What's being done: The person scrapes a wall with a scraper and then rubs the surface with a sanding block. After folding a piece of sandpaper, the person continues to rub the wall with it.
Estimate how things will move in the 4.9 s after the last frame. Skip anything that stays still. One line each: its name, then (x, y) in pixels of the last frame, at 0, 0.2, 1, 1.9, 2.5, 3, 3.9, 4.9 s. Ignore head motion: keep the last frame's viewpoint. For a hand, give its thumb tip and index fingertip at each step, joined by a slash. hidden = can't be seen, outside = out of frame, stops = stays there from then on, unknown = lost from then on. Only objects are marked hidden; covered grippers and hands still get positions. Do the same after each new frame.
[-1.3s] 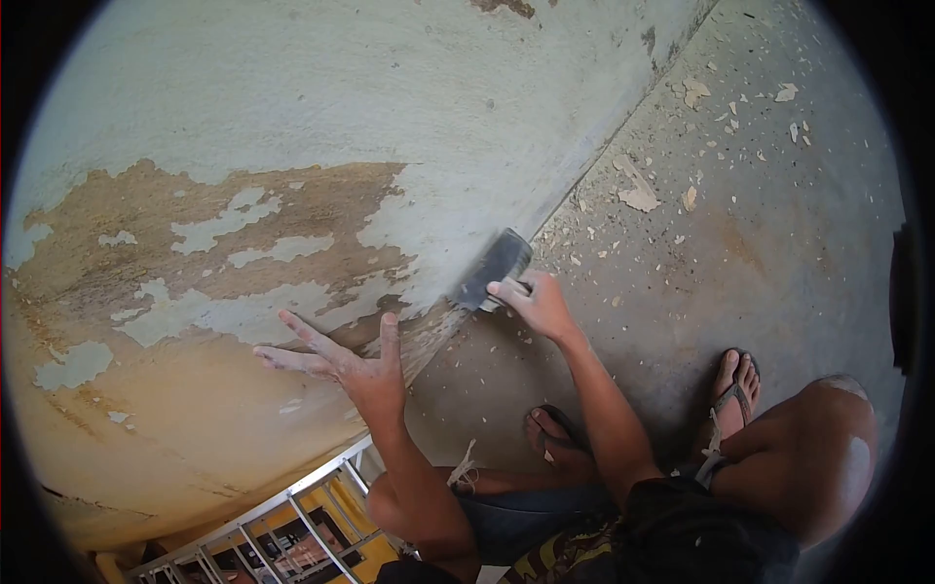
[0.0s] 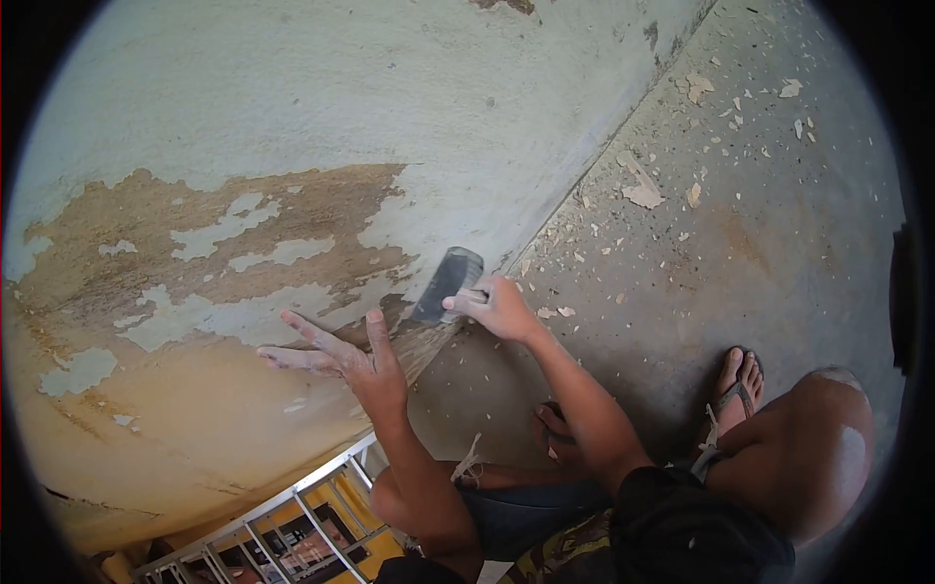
dark gray sanding block: (447, 286) (489, 289) (454, 288) (441, 284) (486, 287) (486, 283) (493, 289) (479, 294)
right hand: (452, 306)/(478, 308) (486, 305)/(508, 318) (457, 305)/(484, 313) (442, 305)/(474, 309) (476, 308)/(499, 316) (482, 301)/(507, 310) (491, 301)/(515, 309) (480, 308)/(503, 311)

